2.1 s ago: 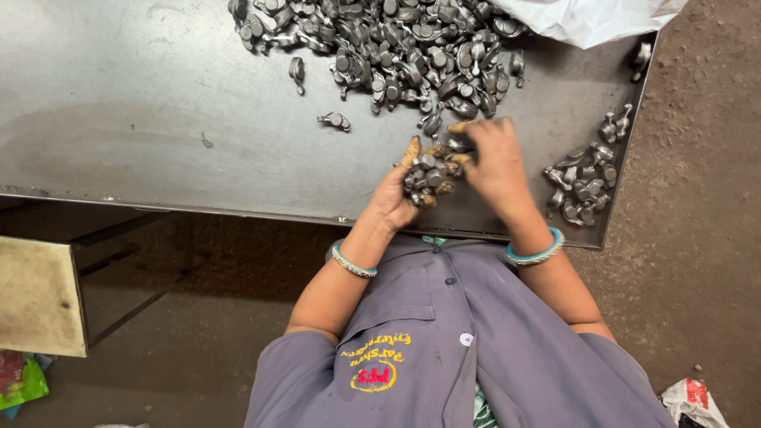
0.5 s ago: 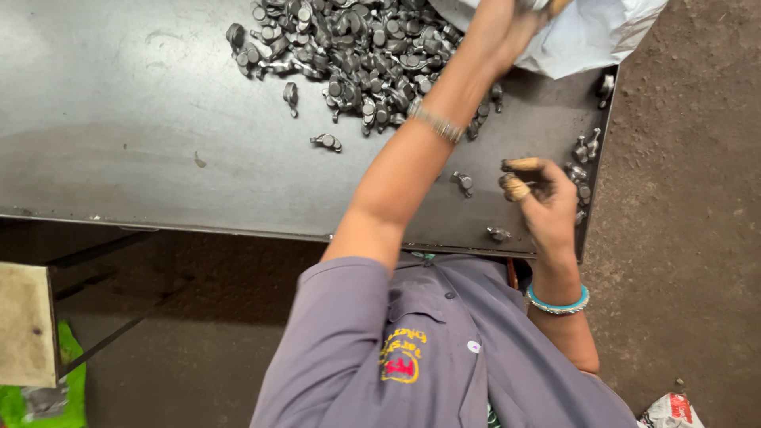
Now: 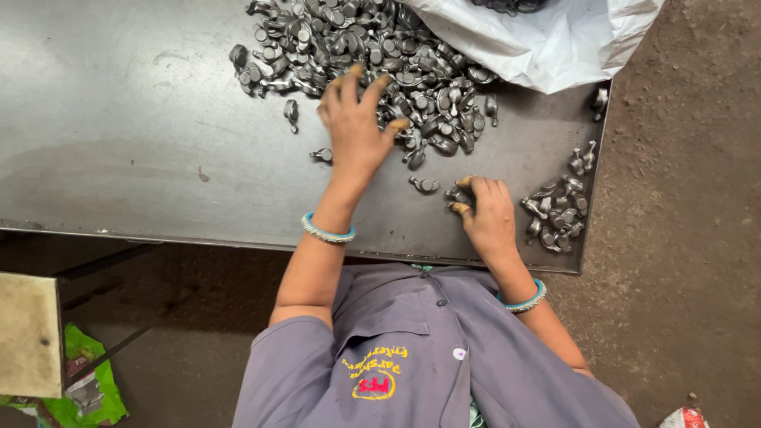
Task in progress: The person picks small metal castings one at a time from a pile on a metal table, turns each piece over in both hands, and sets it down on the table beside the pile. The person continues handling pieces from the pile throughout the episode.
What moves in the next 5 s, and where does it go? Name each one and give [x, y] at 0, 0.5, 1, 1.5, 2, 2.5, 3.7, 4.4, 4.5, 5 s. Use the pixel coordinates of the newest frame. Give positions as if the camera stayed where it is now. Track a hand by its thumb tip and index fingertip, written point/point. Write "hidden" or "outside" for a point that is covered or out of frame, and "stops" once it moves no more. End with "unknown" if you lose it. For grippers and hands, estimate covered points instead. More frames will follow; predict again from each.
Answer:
small metal casting: [458, 195] [478, 193] [490, 193] hidden hidden hidden hidden hidden hidden hidden
small metal casting: hidden hidden hidden [484, 163] [500, 174] hidden hidden hidden hidden hidden
handful of metal castings: hidden hidden hidden hidden [437, 201] [434, 215] [445, 223] [442, 226] [431, 214] [350, 167]
small metal casting: hidden hidden hidden hidden hidden hidden [469, 193] [473, 206] [506, 210] [654, 258]
left hand: [410, 124]/[392, 77] [393, 168]/[380, 104] [433, 194]/[427, 141] [432, 185]/[446, 188] [429, 190]/[440, 191] [430, 184]/[449, 195] [447, 193]/[462, 204] [456, 207]/[461, 207] [453, 207]/[450, 204] [378, 159]/[366, 139]
right hand: [456, 206]/[463, 184] [478, 197]/[493, 176] [502, 190]/[492, 177] [484, 177]/[483, 150] [504, 174]/[505, 155] [469, 184]/[462, 165] [490, 186]/[489, 188] [486, 206]/[492, 197] [512, 210]/[521, 203] [667, 245]/[683, 256]

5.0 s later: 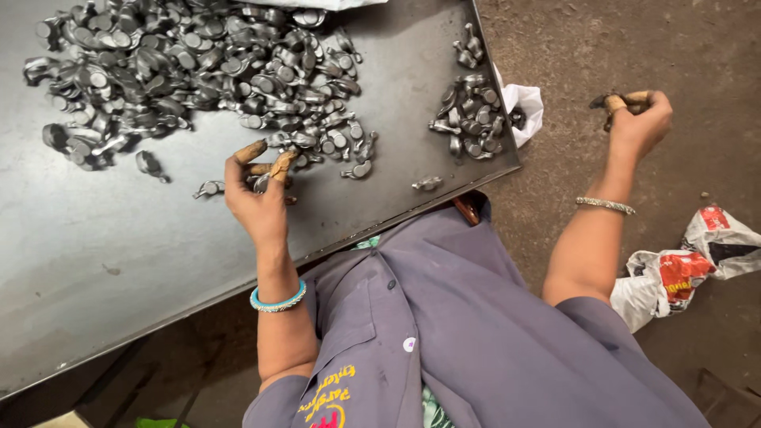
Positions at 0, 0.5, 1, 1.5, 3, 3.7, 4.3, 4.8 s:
handful of metal castings: [262, 182] [281, 184] [325, 187] [352, 180] [379, 171] [361, 170] stops
small metal casting: hidden hidden [395, 139] [415, 138] hidden hidden hidden hidden
small metal casting: hidden hidden hidden hidden hidden [391, 135] [415, 110] hidden
left hand: [284, 158]/[261, 145] [305, 162]/[280, 153] [347, 169]/[331, 160] [365, 159]/[365, 155] [345, 146]/[376, 144] [324, 148]/[350, 142] [336, 151]/[361, 142] [330, 156]/[360, 154]
right hand: [610, 83]/[629, 85] [481, 98]/[486, 86] [406, 146]/[392, 131] [427, 140]/[419, 116] [403, 129]/[394, 119] [407, 137]/[399, 120] [423, 109]/[412, 109] [388, 141]/[367, 122]

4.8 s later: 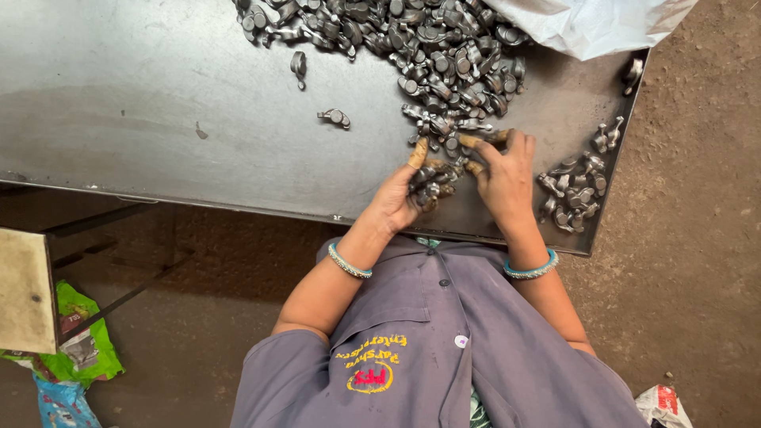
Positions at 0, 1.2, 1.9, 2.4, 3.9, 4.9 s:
handful of metal castings: [433, 182] [458, 193] hidden hidden hidden hidden
small metal casting: hidden hidden hidden [482, 159] [496, 144] [558, 183]
left hand: [417, 149]/[440, 163] [461, 169]/[471, 164] [537, 47]/[538, 2] [415, 159]/[407, 109] [430, 147]/[430, 134] [416, 134]/[404, 112]
right hand: [475, 167]/[471, 141] [478, 180]/[487, 164] [476, 150]/[483, 124] [486, 177]/[502, 153] [500, 151]/[517, 127] [570, 187]/[575, 166]

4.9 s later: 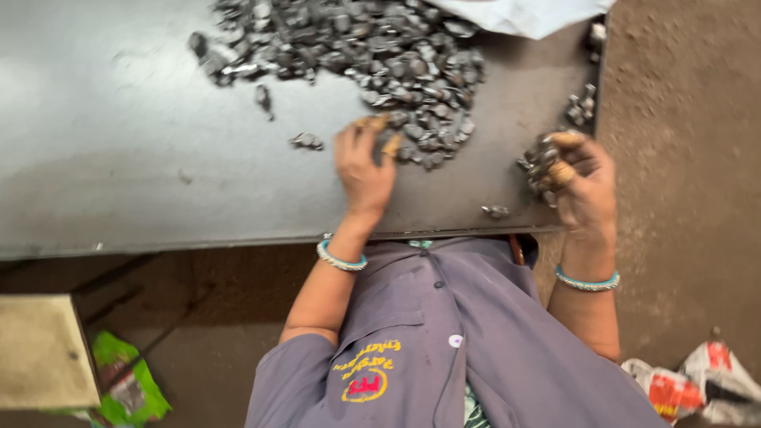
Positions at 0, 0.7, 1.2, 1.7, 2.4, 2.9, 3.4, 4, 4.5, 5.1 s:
small metal casting: [545, 160] [686, 199] hidden hidden hidden hidden hidden hidden hidden hidden
handful of metal castings: hidden hidden hidden [419, 179] [398, 161] [425, 169] [400, 160] [433, 170] [425, 174] [431, 177]
small metal casting: hidden hidden hidden hidden hidden hidden hidden [468, 134] [493, 136] hidden
left hand: [395, 139]/[378, 120] [372, 130]/[365, 123] [415, 155]/[415, 148] [429, 160]/[432, 163] [416, 162]/[399, 144] [415, 141]/[430, 145] [382, 132]/[402, 138] [417, 136]/[440, 146] [409, 139]/[427, 149] [420, 143]/[438, 147]
right hand: [557, 163]/[559, 141] [700, 173]/[715, 174] [456, 167]/[453, 146] [472, 160]/[472, 125] [471, 159]/[477, 132] [464, 158]/[470, 138] [454, 151]/[453, 135] [465, 142]/[484, 122] [501, 128]/[501, 117] [470, 149]/[474, 130]

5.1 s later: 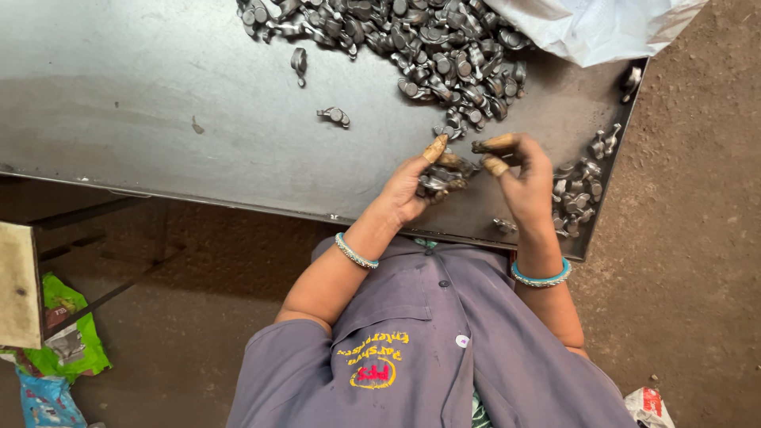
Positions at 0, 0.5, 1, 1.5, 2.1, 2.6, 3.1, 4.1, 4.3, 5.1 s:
handful of metal castings: [439, 181] [431, 172] [441, 183] [419, 169] [432, 175] [431, 157] hidden hidden hidden hidden
small metal casting: hidden [486, 164] [502, 167] hidden hidden hidden hidden hidden hidden hidden
small metal casting: hidden hidden hidden [470, 160] [484, 170] hidden hidden hidden hidden hidden
small metal casting: hidden hidden hidden hidden hidden hidden hidden [438, 180] [428, 158] [414, 164]
left hand: [436, 145]/[451, 153] [433, 151]/[436, 128] [446, 155]/[458, 150] [411, 134]/[434, 146] [428, 144]/[446, 150] [431, 119]/[454, 123] unknown
right hand: [485, 162]/[493, 144] [493, 168]/[495, 141] [516, 167]/[510, 159] [459, 170]/[468, 147] [488, 178]/[510, 147] [477, 141]/[484, 119] [450, 106]/[450, 88] [463, 167]/[457, 164] [462, 149]/[460, 125] [484, 159]/[475, 143]

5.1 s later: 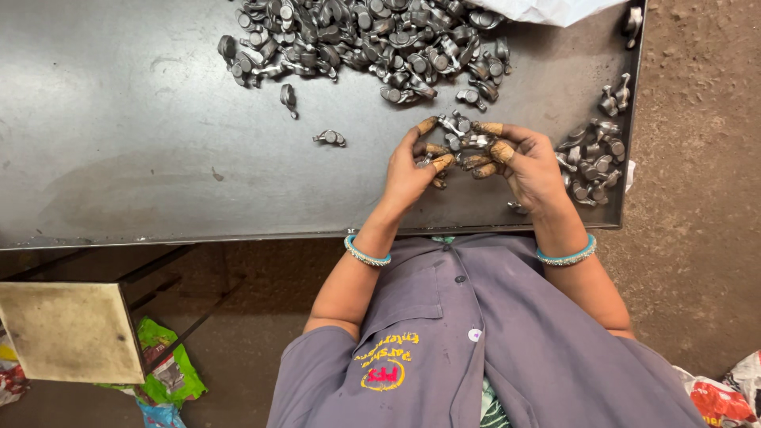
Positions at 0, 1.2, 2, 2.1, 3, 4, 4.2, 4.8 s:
small metal casting: [426, 160] hidden [430, 160] [427, 157] [450, 165] hidden hidden hidden
small metal casting: [478, 141] [486, 145] [495, 142] [496, 141] [458, 145] [461, 150] [486, 152] [744, 197]
left hand: [445, 159]/[432, 121] [428, 167]/[432, 139] [432, 168]/[418, 112] [438, 156]/[414, 113] [439, 137]/[450, 128] [449, 139]/[460, 130] [459, 148]/[459, 122] [366, 76]/[343, 17]
right hand: [493, 142]/[481, 128] [491, 160]/[490, 142] [491, 152]/[510, 135] [495, 150]/[512, 131] [470, 150]/[471, 130] [465, 163]/[476, 137] [484, 160]/[506, 135] [728, 182]/outside

